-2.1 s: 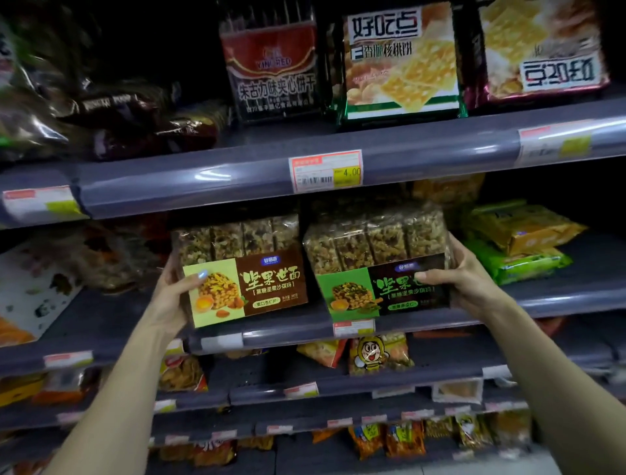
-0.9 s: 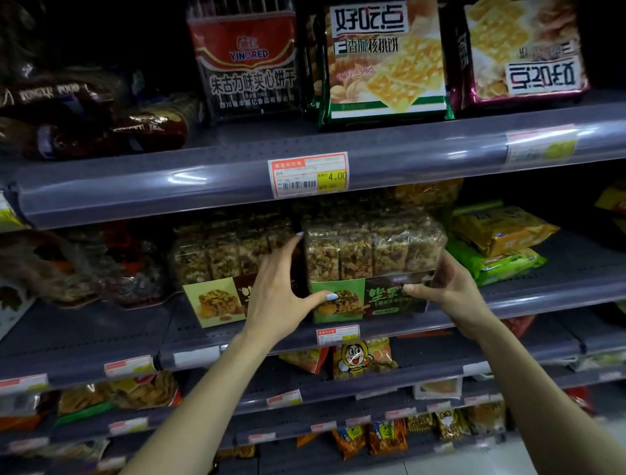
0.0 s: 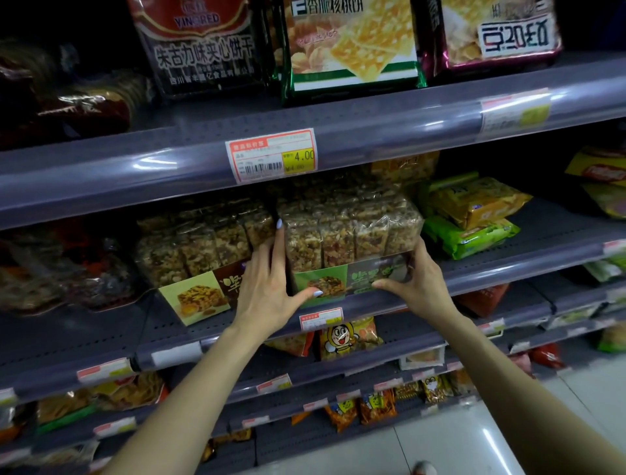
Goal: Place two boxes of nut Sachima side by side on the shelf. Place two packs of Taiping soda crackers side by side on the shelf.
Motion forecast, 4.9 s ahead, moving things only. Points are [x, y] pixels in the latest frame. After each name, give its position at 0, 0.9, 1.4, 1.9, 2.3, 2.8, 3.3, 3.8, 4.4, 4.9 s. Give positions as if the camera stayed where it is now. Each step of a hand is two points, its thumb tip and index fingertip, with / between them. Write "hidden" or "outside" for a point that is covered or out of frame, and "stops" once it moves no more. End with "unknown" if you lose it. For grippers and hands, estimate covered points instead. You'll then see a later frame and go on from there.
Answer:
green-label nut Sachima pack: [350, 247] [334, 248] [334, 248] [334, 248] [334, 248] [334, 248] [334, 248] [334, 248] [334, 248] hidden
bunch of yellow and green Taiping cracker packs: [472, 214] [472, 214] [476, 212] [469, 218] [471, 218] [467, 219] [472, 225] [482, 225] [600, 195] outside
left hand: [320, 291]/[279, 226] [450, 249]/[433, 232] [481, 198]/[420, 205] [504, 226]/[459, 222] [497, 247]/[461, 207] [508, 227]/[429, 205] [514, 248]/[434, 207] [546, 239]/[453, 201] outside/[585, 184] outside
right hand: [373, 282]/[400, 230] [477, 250]/[471, 230] [529, 179]/[527, 178] [519, 223]/[503, 209] [521, 243]/[506, 189] [524, 219]/[485, 176] [539, 233]/[486, 186] [536, 237]/[498, 188] outside outside

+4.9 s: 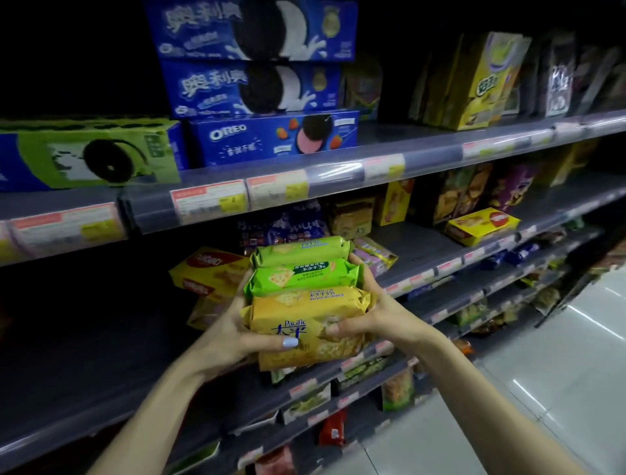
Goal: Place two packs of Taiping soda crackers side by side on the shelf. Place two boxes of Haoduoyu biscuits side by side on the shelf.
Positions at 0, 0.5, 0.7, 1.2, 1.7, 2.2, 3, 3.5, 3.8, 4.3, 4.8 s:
bunch of yellow and green Taiping cracker packs: [305, 306] [392, 252] [409, 242] [447, 224] [396, 242] [387, 239] [386, 240] [390, 237] [395, 236] [401, 239] [401, 239]
pink house-shaped box with yellow handle in front: [375, 255] [375, 255] [375, 255] [375, 255] [375, 255] [375, 255] [375, 255] [375, 255] [364, 252] [346, 266] [343, 249]
left hand: [299, 353]/[279, 276] [387, 281]/[373, 247] [396, 268]/[387, 238] [451, 248]/[408, 217] [403, 256]/[354, 227] [391, 258]/[349, 225] [391, 259]/[343, 222] [392, 257]/[354, 212] [381, 264]/[340, 222] [348, 285]/[321, 246] [346, 275]/[306, 243]
right hand: [335, 332]/[341, 255] [413, 271]/[415, 219] [429, 257]/[425, 213] [466, 240]/[455, 201] [419, 250]/[393, 221] [410, 247]/[384, 216] [408, 249]/[384, 218] [404, 247]/[393, 212] [415, 246]/[400, 211] [405, 227]/[415, 214] [341, 254]/[342, 263]

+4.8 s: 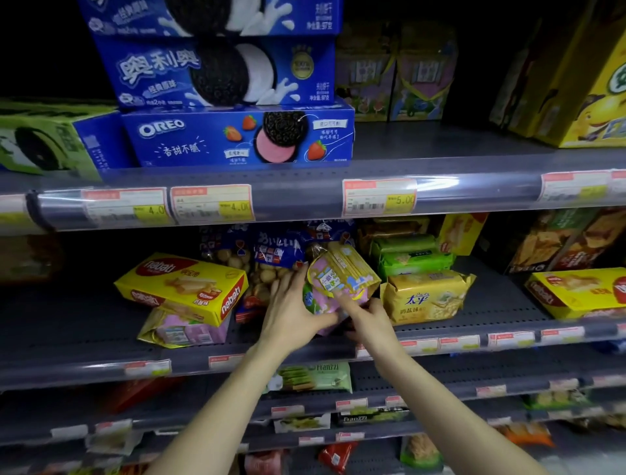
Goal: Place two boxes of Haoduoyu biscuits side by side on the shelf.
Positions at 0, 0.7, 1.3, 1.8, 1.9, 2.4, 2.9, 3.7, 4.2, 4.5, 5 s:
pink house-shaped box with yellow handle in front: [340, 282] [322, 282] [322, 285] [312, 314] [323, 314] [321, 283] [323, 286] [321, 284] [322, 287] [321, 290] [375, 285]
pink house-shaped box: [184, 330] [184, 330] [184, 330] [184, 330] [184, 330] [184, 330] [184, 330] [199, 293] [196, 293] [194, 274] [313, 287]
yellow Nabati wafer box: [182, 287] [184, 285] [200, 275] [348, 260] [391, 257] [423, 260] stops
left hand: [338, 314]/[307, 261] [203, 286]/[140, 269] [201, 272]/[160, 248] [324, 235]/[318, 222] [368, 230]/[365, 224] [412, 234]/[394, 233] [240, 273]/[222, 256] [218, 303]/[175, 259] [210, 312]/[168, 271] [205, 292]/[184, 268] [309, 312]/[283, 266]
right hand: [331, 289]/[344, 296] [320, 283]/[338, 272] [319, 289]/[338, 275] [318, 293]/[335, 281] [318, 295]/[335, 278] [337, 310]/[349, 300] [323, 291]/[339, 277] [320, 289]/[338, 273] [320, 297]/[339, 278] [322, 298]/[335, 280] [387, 296]/[389, 271]

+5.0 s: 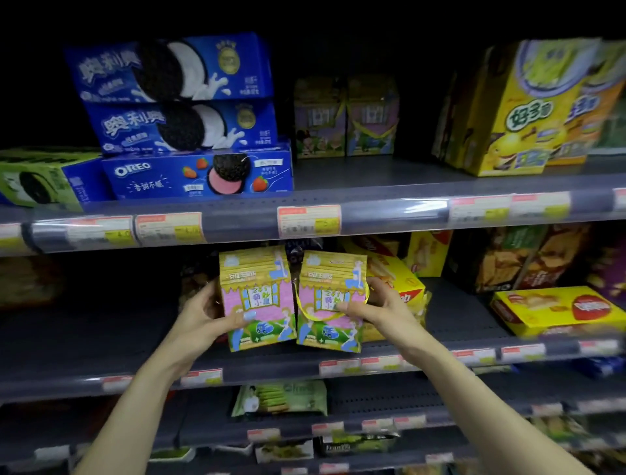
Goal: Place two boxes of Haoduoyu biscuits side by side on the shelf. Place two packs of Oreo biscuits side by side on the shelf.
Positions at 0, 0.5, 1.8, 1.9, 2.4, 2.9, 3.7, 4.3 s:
pink house-shaped box with yellow handle in front: [332, 301] [414, 295] [387, 124] [385, 121] [379, 125] [386, 117] stops
pink house-shaped box: [257, 298] [347, 304] [326, 128] [324, 126] [321, 128] [328, 111] [323, 121] [323, 121]
yellow Nabati wafer box: [558, 310] [558, 310] [558, 310] [558, 310] [558, 310] [558, 310] [558, 310] [532, 319]
left hand: [256, 321]/[246, 283] [366, 351]/[314, 278] [326, 141]/[285, 109] [323, 141]/[286, 107] [328, 135]/[288, 113] [363, 113]/[333, 84] [516, 316]/[504, 291] [552, 313]/[512, 292]
right hand: [340, 310]/[346, 287] [453, 306]/[429, 270] [399, 125]/[405, 116] [394, 126]/[405, 121] [385, 123]/[389, 113] [398, 109]/[406, 96] [563, 309]/[564, 304] [581, 305]/outside

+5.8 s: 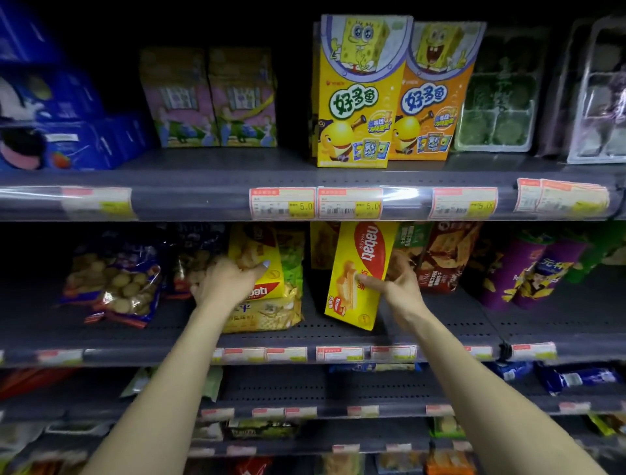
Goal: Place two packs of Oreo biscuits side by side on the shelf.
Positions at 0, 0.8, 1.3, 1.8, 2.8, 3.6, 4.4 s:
yellow Nabati wafer box: [255, 262] [255, 265] [253, 266] [254, 268] [311, 266] [337, 264] [336, 256]
yellow Nabati wafer box: [360, 271] [342, 264] [333, 255] [330, 250] hidden hidden hidden
left hand: [271, 260]/[233, 270] [274, 273]/[233, 270] [254, 274]/[243, 281] [251, 278]/[240, 279] [304, 289]/[291, 274] [280, 294]/[267, 274] [277, 293]/[266, 284]
right hand: [357, 280]/[375, 253] [342, 276]/[358, 246] [335, 253]/[352, 238] [340, 250]/[352, 239] [321, 265]/[324, 253] [341, 273]/[357, 247] [346, 264]/[357, 240]

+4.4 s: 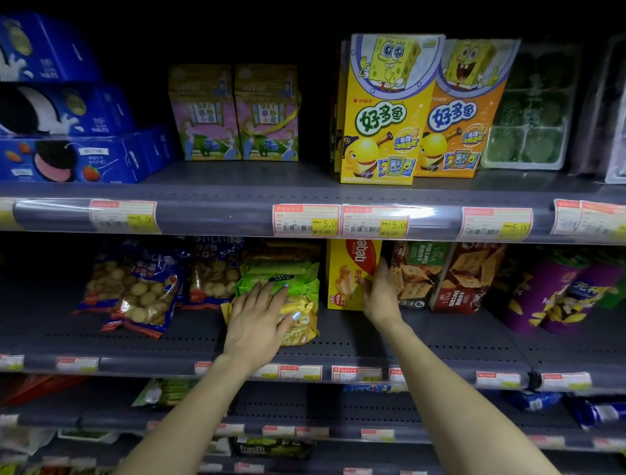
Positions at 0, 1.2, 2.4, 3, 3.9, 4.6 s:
blue bag of round biscuits: [146, 296] [146, 296] [138, 282] [155, 285] [166, 278] [163, 277]
blue bag of round biscuits: [214, 273] [181, 270] [192, 280] [192, 282] [201, 276] [202, 276]
blue bag of round biscuits: [106, 279] [81, 271] hidden hidden hidden hidden
left hand: [293, 308]/[281, 298] [103, 284]/[95, 273] [120, 285]/[114, 274] [156, 308]/[138, 261] [167, 299]/[158, 255] [167, 297]/[150, 250]
right hand: [363, 280]/[374, 256] [145, 296]/[166, 286] [196, 291]/[221, 273] [178, 304]/[209, 267] [192, 296]/[214, 260] [193, 296]/[215, 263]

